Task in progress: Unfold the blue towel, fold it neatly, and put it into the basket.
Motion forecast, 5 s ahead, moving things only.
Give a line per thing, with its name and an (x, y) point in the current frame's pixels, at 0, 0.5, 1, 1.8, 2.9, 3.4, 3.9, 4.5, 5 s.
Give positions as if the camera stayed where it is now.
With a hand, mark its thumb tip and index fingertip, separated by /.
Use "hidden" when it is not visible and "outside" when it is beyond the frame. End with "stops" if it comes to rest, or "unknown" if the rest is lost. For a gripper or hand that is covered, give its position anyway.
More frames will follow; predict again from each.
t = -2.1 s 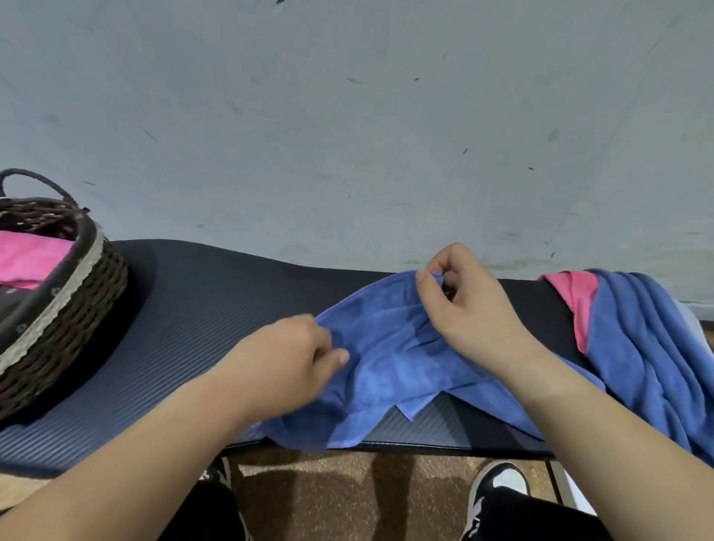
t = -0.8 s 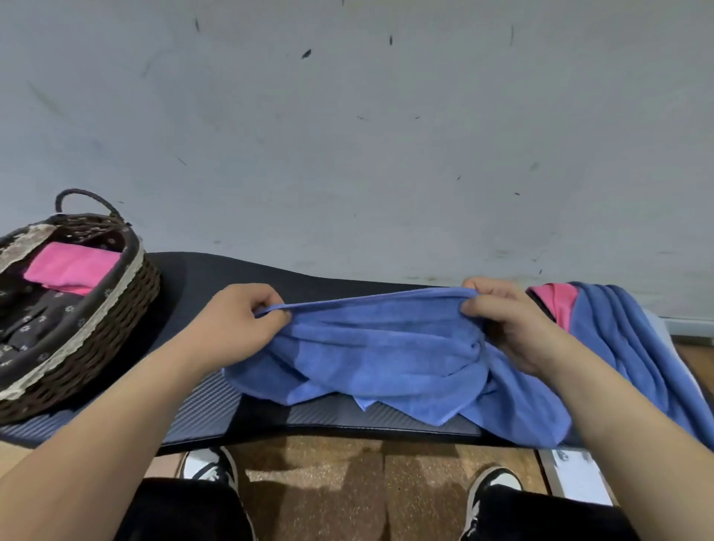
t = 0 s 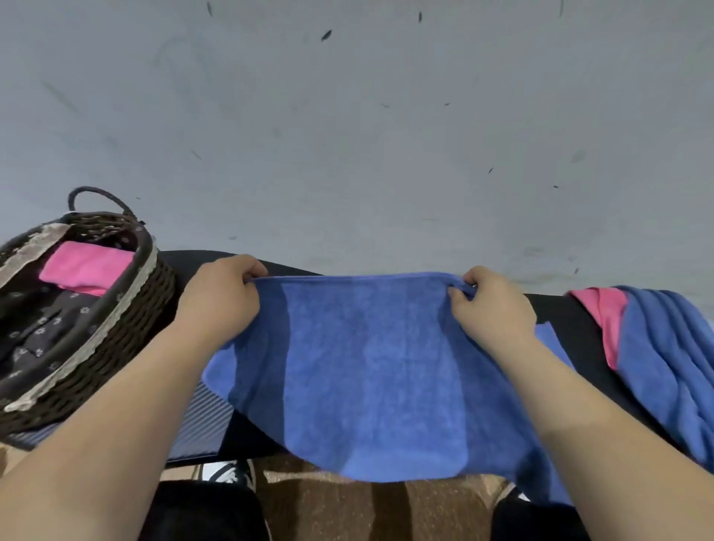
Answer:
blue towel: (396, 374) (395, 380) (396, 380) (377, 375) (368, 366) (357, 362) (399, 365) (418, 374) (455, 377)
left hand: (242, 285)/(266, 276) (241, 323)/(203, 342) (233, 303)/(227, 309) (275, 304)/(272, 284) (297, 338)/(270, 287) (452, 353)/(453, 307) (514, 303)/(519, 276) (520, 348)/(519, 330) (550, 290)/(556, 270)
right hand: (459, 290)/(464, 296) (368, 337)/(374, 309) (334, 343)/(354, 303) (328, 345)/(354, 299) (327, 362)/(345, 304) (537, 351)/(562, 364) (550, 319)/(556, 336) (568, 355)/(598, 375) (620, 336)/(622, 347)

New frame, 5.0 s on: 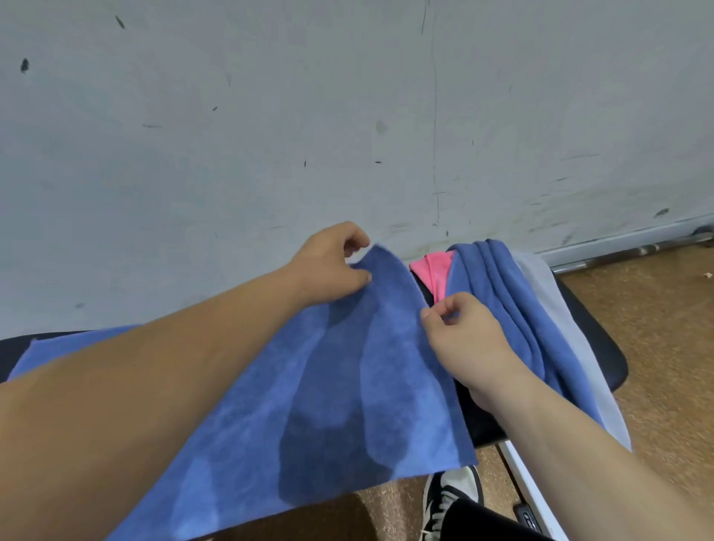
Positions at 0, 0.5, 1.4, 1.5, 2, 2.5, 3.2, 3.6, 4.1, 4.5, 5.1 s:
blue towel: (262, 407) (228, 393) (268, 416) (277, 415) (252, 423) (178, 411) (159, 433) (203, 417) (190, 428) (197, 422) (168, 426)
left hand: (361, 277)/(366, 252) (395, 370)/(373, 308) (395, 277)/(393, 281) (406, 265)/(404, 271) (287, 258)/(281, 269) (102, 322)/(100, 329) (69, 423)/(54, 423) (111, 437)/(82, 437) (103, 443)/(91, 442) (100, 488)/(93, 446) (33, 488)/(35, 466)
right hand: (423, 307)/(431, 317) (421, 371)/(441, 359) (444, 364)/(473, 379) (455, 347)/(481, 366) (308, 357)/(334, 369) (69, 433)/(96, 439) (165, 393)/(193, 347) (248, 410)/(270, 347) (158, 353)/(171, 335) (165, 313)/(172, 317) (133, 303)/(143, 306)

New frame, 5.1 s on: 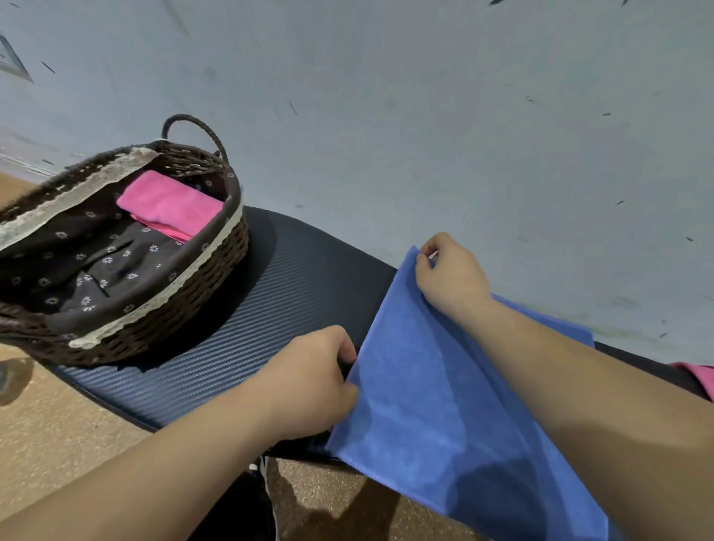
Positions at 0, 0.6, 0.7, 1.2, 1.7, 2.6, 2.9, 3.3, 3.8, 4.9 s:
blue towel: (457, 396) (473, 401) (469, 404) (476, 416) (473, 422) (466, 418) (470, 415) (485, 398) (501, 408) (538, 483)
left hand: (350, 382)/(355, 364) (362, 392)/(349, 386) (362, 382)/(352, 376) (397, 343)/(390, 314) (416, 375)/(418, 317) (440, 383)/(434, 333) (454, 413)/(442, 338) (465, 378)/(444, 319) (441, 483)/(415, 448) (371, 451)/(375, 459)
right hand: (425, 253)/(426, 259) (481, 330)/(489, 309) (497, 351)/(510, 319) (553, 391)/(588, 431) (517, 407)/(533, 394) (574, 346)/(572, 343) (494, 430)/(512, 367) (505, 397)/(532, 334) (508, 515)/(529, 499) outside

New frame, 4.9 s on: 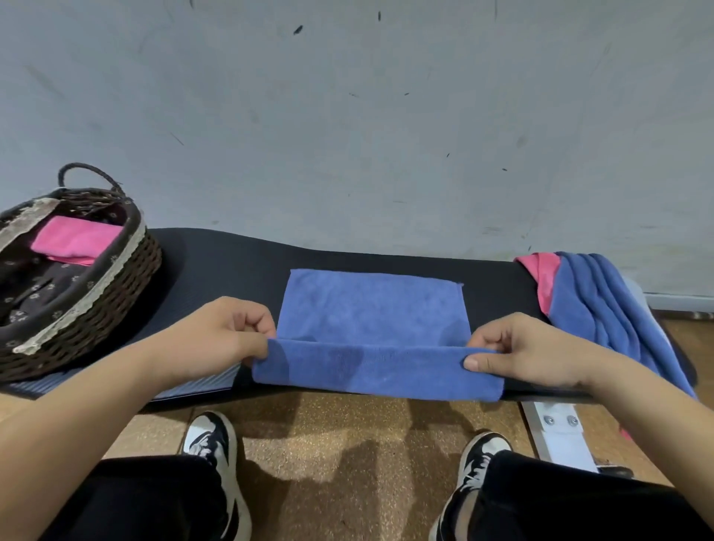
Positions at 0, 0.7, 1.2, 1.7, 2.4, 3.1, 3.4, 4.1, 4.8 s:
blue towel: (376, 340) (377, 314) (377, 312) (368, 308) (386, 326) (397, 322) (398, 322) (384, 318) (392, 311)
left hand: (261, 353)/(260, 354) (292, 270)/(301, 273) (312, 287)/(305, 274) (308, 277)/(304, 280) (384, 281)/(385, 254) (391, 306)/(393, 282) (397, 330)/(392, 294) (368, 307)/(357, 300) (406, 294)/(398, 293)
right hand: (464, 363)/(469, 368) (440, 278)/(445, 285) (424, 277)/(430, 267) (397, 318)/(412, 271) (422, 293)/(429, 305) (416, 297)/(432, 307) (423, 301)/(441, 300) (397, 331)/(400, 282) (396, 332)/(399, 279)

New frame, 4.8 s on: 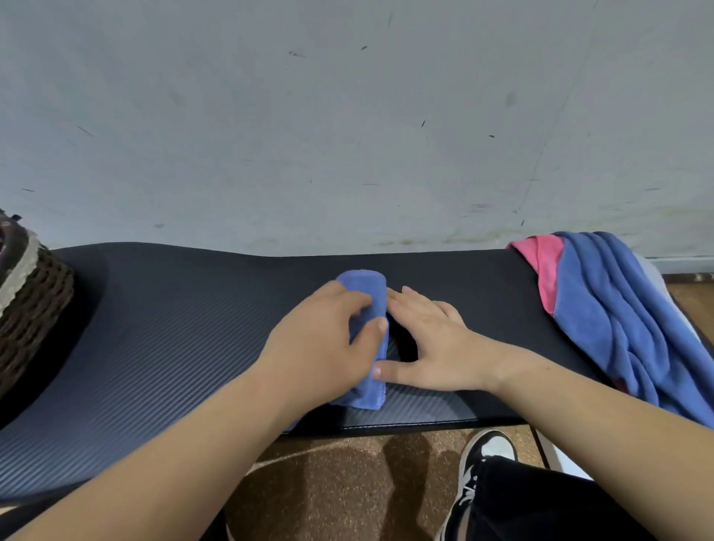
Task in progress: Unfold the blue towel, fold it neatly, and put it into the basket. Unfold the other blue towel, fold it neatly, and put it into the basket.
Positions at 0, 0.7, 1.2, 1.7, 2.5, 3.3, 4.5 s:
blue towel: (363, 338) (363, 338) (261, 351) outside outside outside hidden
left hand: (377, 319)/(368, 314) (368, 354)/(355, 313) (272, 376)/(278, 302) outside outside outside (542, 332)/(547, 303)
right hand: (369, 365)/(371, 290) (392, 329)/(381, 279) (336, 326)/(315, 285) (135, 320)/(112, 265) outside outside (639, 295)/(652, 289)

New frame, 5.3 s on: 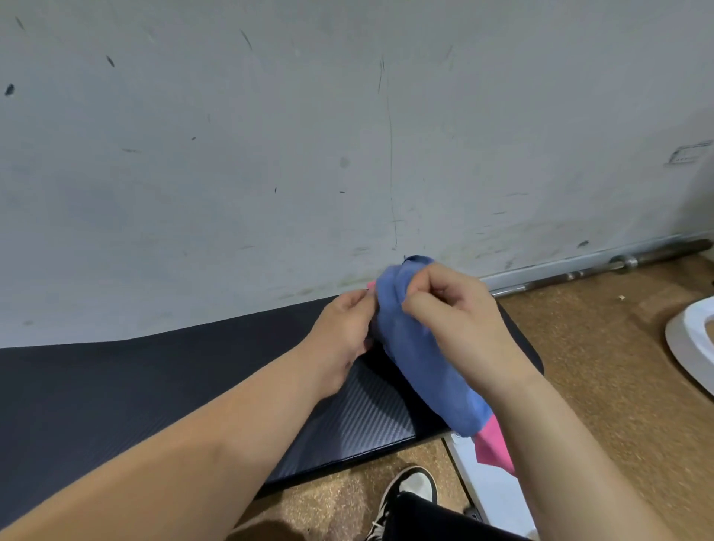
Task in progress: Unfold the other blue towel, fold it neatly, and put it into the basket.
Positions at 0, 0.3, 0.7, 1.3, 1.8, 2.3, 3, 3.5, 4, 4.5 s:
blue towel: (430, 351) (423, 357) (404, 367) (217, 352) (38, 500) (3, 504) (114, 483) (147, 440) (156, 436) (165, 433)
left hand: (383, 291)/(395, 302) (394, 325)/(401, 325) (397, 329)/(399, 336) (246, 306)/(246, 304) (51, 431)/(46, 411) outside outside outside (48, 375)/(35, 339) (93, 431)/(81, 377)
right hand: (413, 301)/(418, 315) (420, 305)/(419, 299) (418, 316)/(411, 304) (284, 299)/(274, 253) (106, 401)/(87, 388) (27, 410)/(39, 390) (201, 331)/(237, 351) (194, 318)/(229, 337) (169, 330)/(180, 313) (143, 424)/(181, 359)

